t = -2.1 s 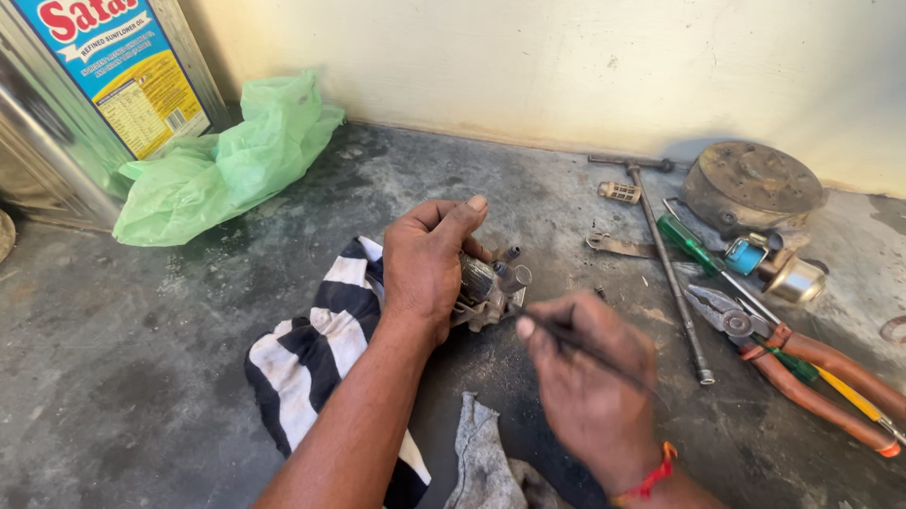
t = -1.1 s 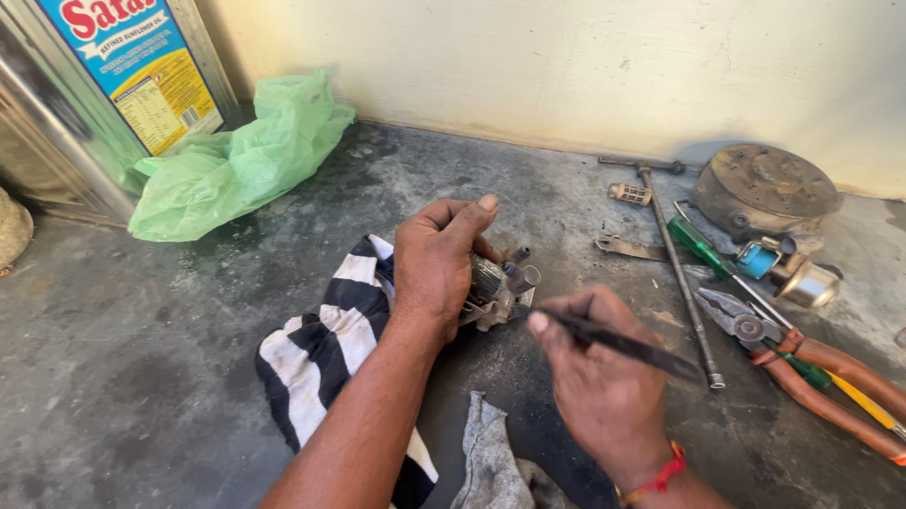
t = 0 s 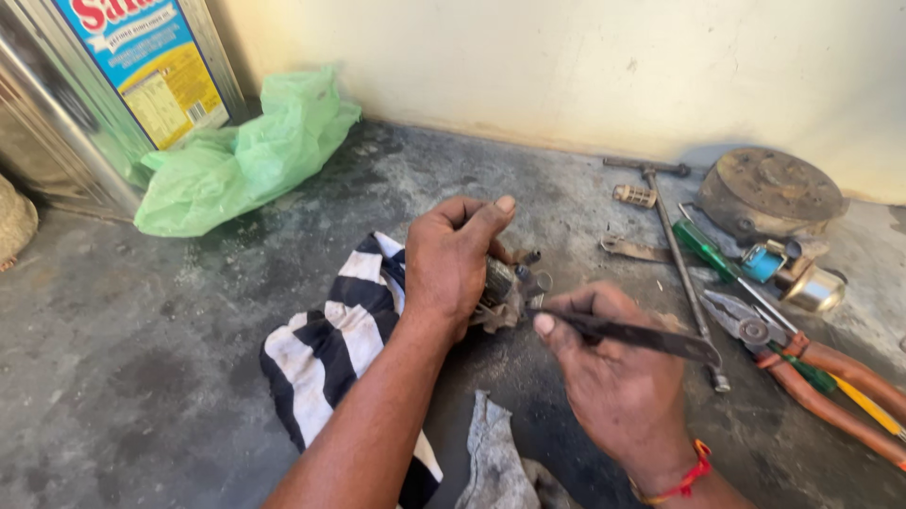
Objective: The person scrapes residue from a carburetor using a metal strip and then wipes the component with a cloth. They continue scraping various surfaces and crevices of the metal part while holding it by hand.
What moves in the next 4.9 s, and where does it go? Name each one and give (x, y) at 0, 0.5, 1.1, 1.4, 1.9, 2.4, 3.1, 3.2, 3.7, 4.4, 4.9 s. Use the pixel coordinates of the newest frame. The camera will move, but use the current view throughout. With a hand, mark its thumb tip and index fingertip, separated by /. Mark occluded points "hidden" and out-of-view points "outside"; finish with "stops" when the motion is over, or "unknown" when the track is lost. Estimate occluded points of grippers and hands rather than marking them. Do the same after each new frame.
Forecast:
flat dark metal strip: (623, 332) (599, 323) (698, 303) (642, 332) (604, 303) (578, 325) (552, 341) (554, 327) (550, 323) (542, 321) (545, 344)
left hand: (508, 201)/(506, 225) (513, 206)/(508, 227) (490, 202)/(490, 221) (491, 203)/(496, 220) (490, 200)/(496, 215) (485, 198)/(489, 215) (482, 200)/(489, 219) (480, 204)/(487, 223) (487, 195)/(494, 215) stops
right hand: (535, 309)/(546, 307) (534, 308)/(542, 294) (602, 287)/(597, 265) (617, 307)/(609, 260) (626, 301)/(633, 233) (563, 340)/(551, 293) (538, 348)/(534, 311) (555, 341)/(546, 304) (533, 322)/(535, 294) (546, 334)/(544, 307) (522, 353)/(526, 325)

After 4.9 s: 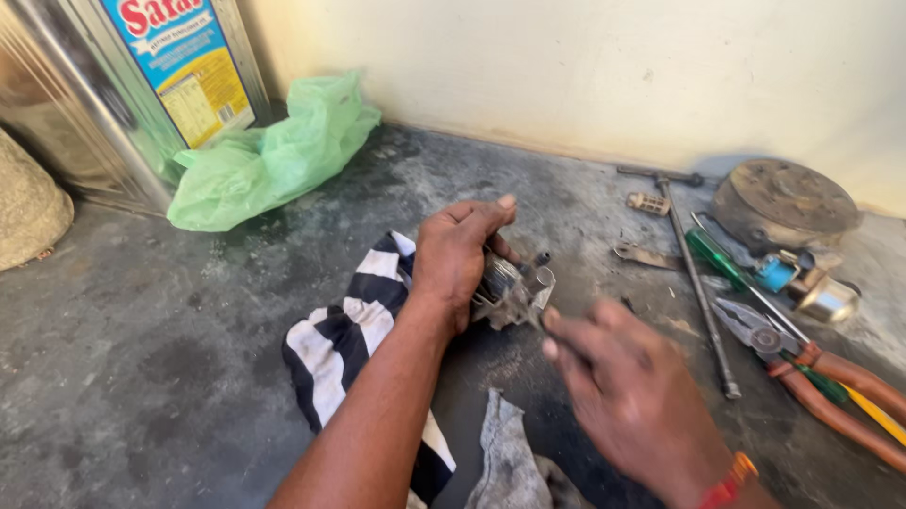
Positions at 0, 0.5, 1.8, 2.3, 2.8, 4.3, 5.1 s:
small metal carburetor: (510, 287) (511, 285) (501, 299) (494, 296) (493, 297) (499, 299) (503, 296)
flat dark metal strip: (561, 341) (561, 327) (604, 322) (564, 321) (566, 311) (555, 323) (569, 312)
right hand: (539, 348)/(543, 322) (548, 338)/(555, 304) (598, 337)/(604, 308) (569, 324)/(576, 310) (563, 328)/(578, 306) (536, 326)/(558, 322) (560, 319)/(584, 320)

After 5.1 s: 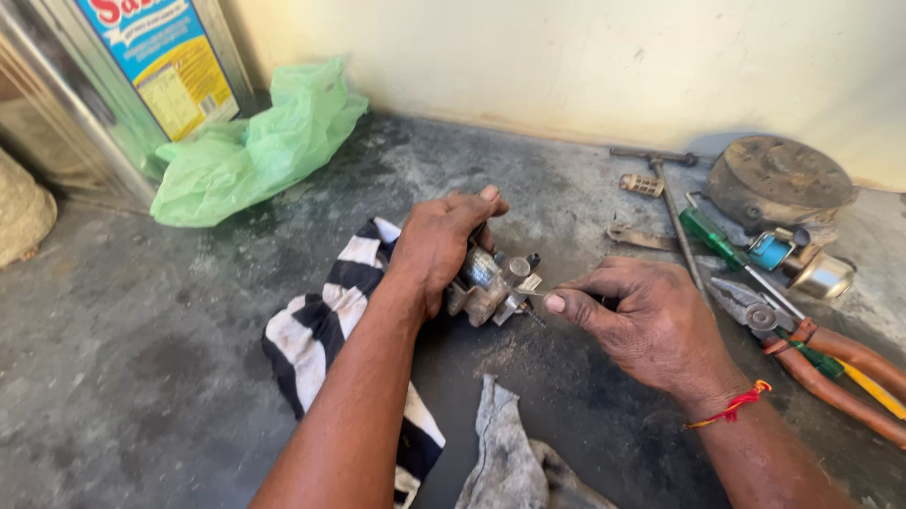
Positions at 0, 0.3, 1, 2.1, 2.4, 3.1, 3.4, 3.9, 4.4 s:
flat dark metal strip: (555, 296) (573, 286) (572, 292) (559, 309) (562, 302) (563, 295) (549, 301) (532, 276) (529, 285)
left hand: (493, 192)/(505, 215) (491, 192)/(502, 216) (489, 192)/(500, 216) (485, 195)/(495, 217) (484, 196)/(495, 218) (475, 189)/(487, 207) (475, 192)/(484, 214) (498, 181)/(487, 186) (509, 184)/(495, 185)
right hand: (545, 303)/(571, 304) (578, 292)/(603, 298) (565, 302)/(564, 264) (551, 325)/(550, 281) (563, 325)/(564, 289) (554, 308)/(560, 269) (541, 314)/(545, 272) (561, 311)/(540, 265) (552, 315)/(541, 280)

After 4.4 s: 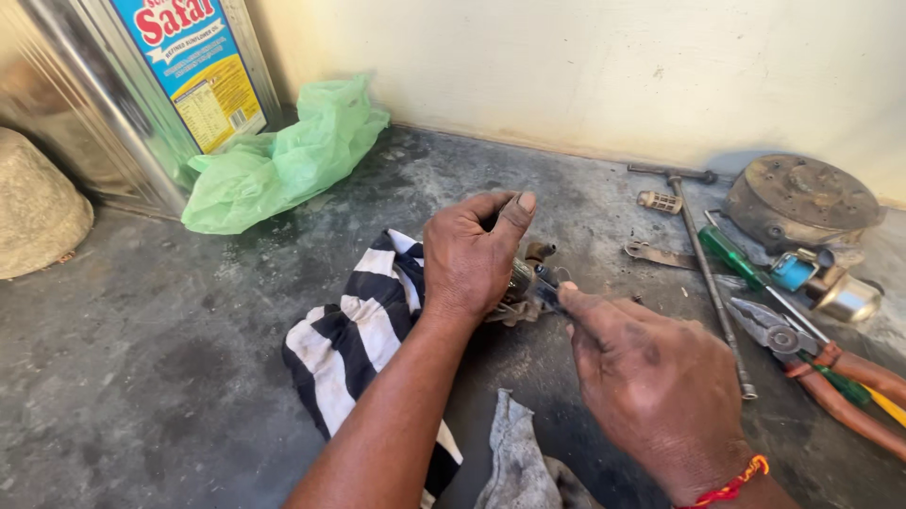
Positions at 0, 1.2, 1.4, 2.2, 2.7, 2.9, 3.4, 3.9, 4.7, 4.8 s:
flat dark metal strip: (553, 297) (546, 308) (557, 292) (560, 298) (629, 274) (651, 333) (724, 335) (628, 340) (622, 359) (623, 358)
right hand: (576, 328)/(565, 293) (572, 339)/(557, 298) (577, 318)/(567, 287) (578, 330)/(569, 299) (629, 300)/(642, 235) (649, 296)/(624, 264) (676, 292)/(650, 309) (572, 312)/(589, 291) (569, 330)/(578, 306) (572, 330)/(576, 303)

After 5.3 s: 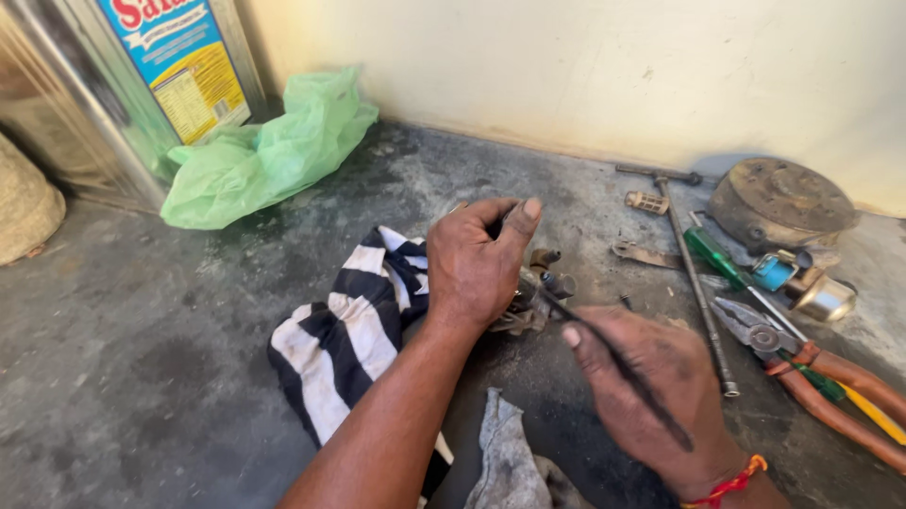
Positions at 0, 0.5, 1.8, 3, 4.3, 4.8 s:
small metal carburetor: (531, 293) (528, 292) (527, 288) (534, 284) (514, 284) (518, 290)
flat dark metal strip: (614, 356) (615, 365) (599, 367) (613, 355) (612, 361) (646, 371)
left hand: (534, 204)/(519, 210) (530, 204)/(514, 210) (534, 206)/(523, 206) (540, 200)/(526, 199) (514, 194)/(508, 205) (511, 192)/(511, 211)
right hand: (568, 332)/(568, 317) (565, 342)/(567, 315) (560, 342)/(566, 325) (567, 332)/(572, 325) (563, 336)/(563, 299) (574, 337)/(556, 313)

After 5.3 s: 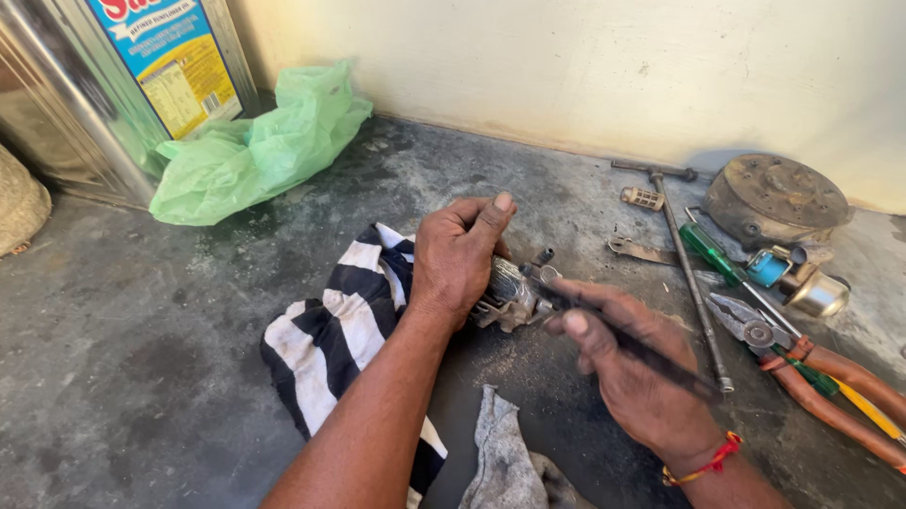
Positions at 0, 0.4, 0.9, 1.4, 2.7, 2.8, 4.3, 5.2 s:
flat dark metal strip: (626, 341) (622, 340) (614, 348) (613, 346) (614, 350) (618, 335) (595, 352) (604, 345)
right hand: (571, 321)/(558, 287) (567, 320)/(555, 292) (556, 315)/(550, 293) (556, 312)/(554, 310) (554, 317)/(548, 311) (558, 312)/(557, 295) (547, 331)/(548, 294) (560, 319)/(562, 282)

